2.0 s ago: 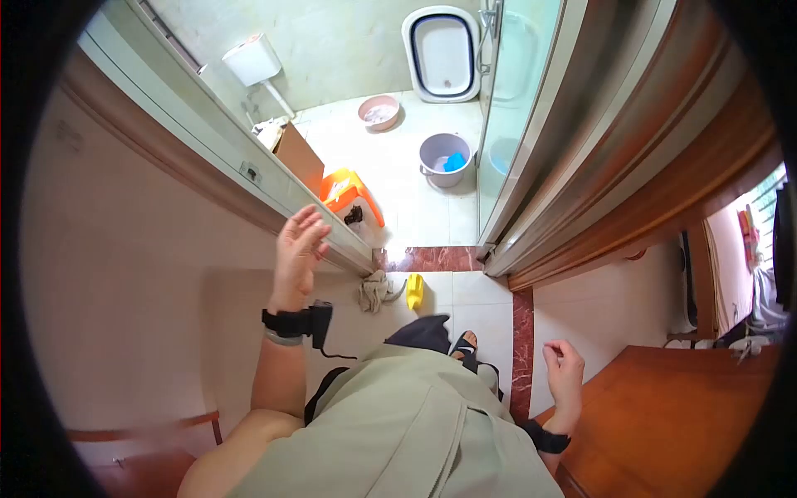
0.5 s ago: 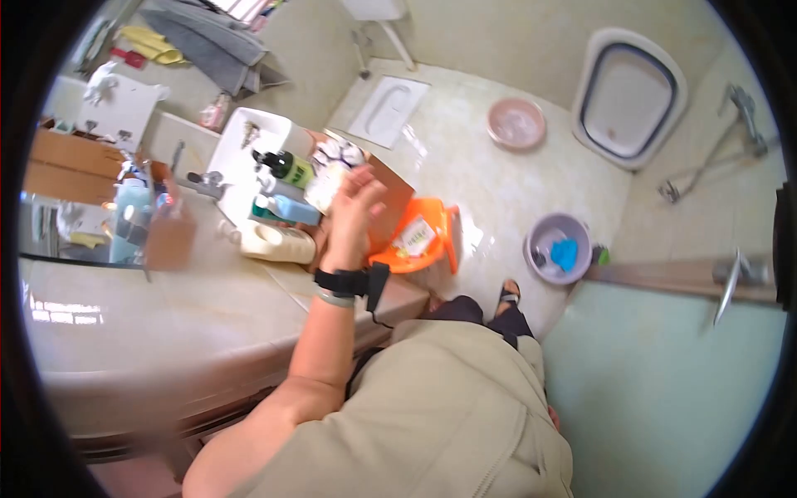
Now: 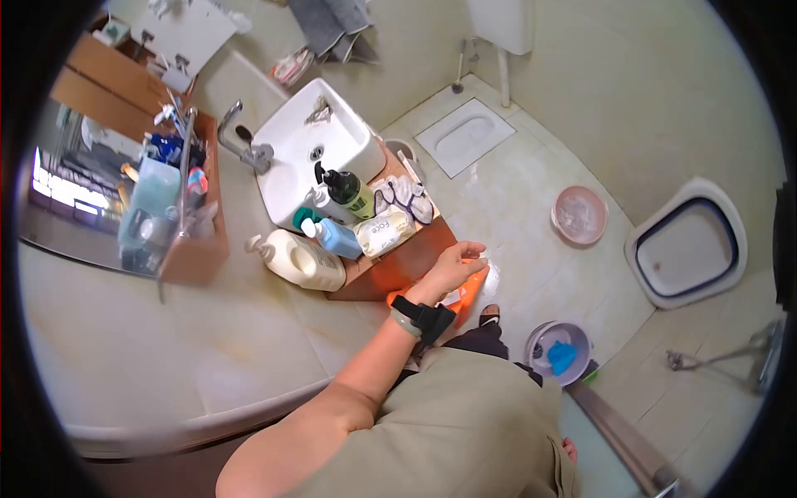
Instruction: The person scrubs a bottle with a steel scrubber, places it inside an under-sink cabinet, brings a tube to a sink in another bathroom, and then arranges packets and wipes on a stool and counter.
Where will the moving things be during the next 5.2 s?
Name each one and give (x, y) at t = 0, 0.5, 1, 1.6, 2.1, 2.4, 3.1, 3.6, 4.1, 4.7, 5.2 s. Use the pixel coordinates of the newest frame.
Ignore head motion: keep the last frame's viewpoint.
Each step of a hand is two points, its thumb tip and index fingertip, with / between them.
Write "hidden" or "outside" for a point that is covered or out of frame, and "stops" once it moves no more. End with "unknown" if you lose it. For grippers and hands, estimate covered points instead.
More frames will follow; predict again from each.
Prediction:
white packet with green print: (447, 288) (447, 288) (447, 288) (447, 288) (447, 288) (454, 288) (460, 310) (458, 331) (465, 331) (459, 319) (454, 293)
yellow-green wipes pack: hidden (444, 307) (444, 307) (444, 307) (444, 307) (444, 307) (444, 307) (444, 307) (459, 303) (460, 301) (467, 268)
left hand: (484, 262)/(480, 251) (412, 289)/(409, 293) (437, 321)/(428, 336) (464, 318)/(477, 324) (479, 314)/(481, 313) (479, 312)/(479, 314) (490, 300)/(485, 304) (487, 335)/(486, 334) (491, 333)/(492, 332) (477, 321)/(476, 321) (460, 300)/(456, 302)
right hand: (570, 440)/(565, 435) (604, 264)/(601, 269) (573, 197)/(574, 200) (536, 253)/(537, 253) (479, 282)/(486, 270) (475, 271)/(475, 273) (503, 296)/(501, 299) (469, 303)/(453, 287) (477, 294)/(474, 291) (481, 296)/(479, 294) (497, 261)/(497, 258)

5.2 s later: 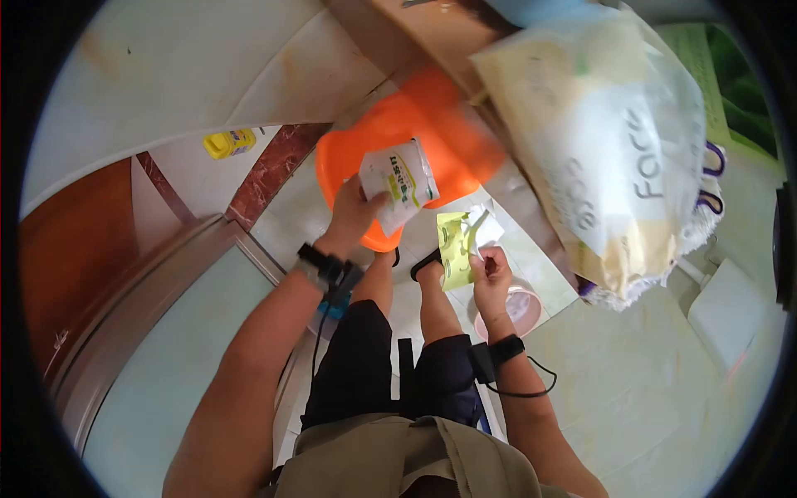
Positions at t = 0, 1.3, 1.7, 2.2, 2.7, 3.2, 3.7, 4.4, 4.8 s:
white packet with green print: (398, 183) (381, 204) stops
yellow-green wipes pack: (462, 244) hidden hidden hidden hidden hidden hidden outside (497, 481)
left hand: (384, 193)/(379, 180) outside unknown
right hand: (471, 257)/(476, 257) outside outside outside unknown

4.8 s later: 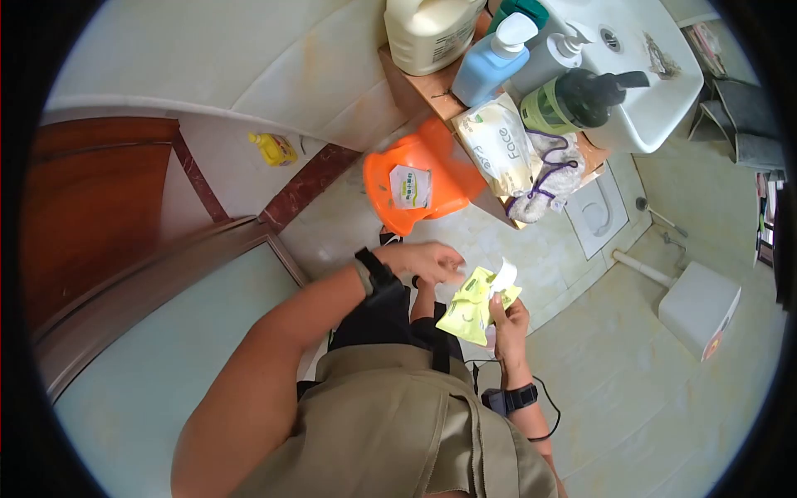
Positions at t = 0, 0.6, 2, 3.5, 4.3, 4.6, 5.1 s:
white packet with green print: (411, 187) (409, 187) (455, 272) (250, 223) (274, 251) (313, 271) (326, 279)
yellow-green wipes pack: (477, 305) (473, 311) (467, 283) (215, 232) (227, 273) (267, 303) (284, 308)
white cloth with purple trim: (550, 177) (550, 177) (550, 177) (550, 177) (550, 177) (556, 167) (655, 199)
left hand: (457, 269)/(458, 259) (406, 162)/(401, 152) (479, 284)/(480, 267) (208, 227)/(208, 214) (223, 275)/(216, 257) (263, 305)/(254, 286) (278, 307)/(269, 290)
right hand: (495, 295)/(490, 294) (483, 311)/(482, 313) (472, 267)/(472, 258) (482, 344)/(487, 335) (554, 222)/(579, 187) (559, 190)/(578, 163) (650, 220)/(655, 195)

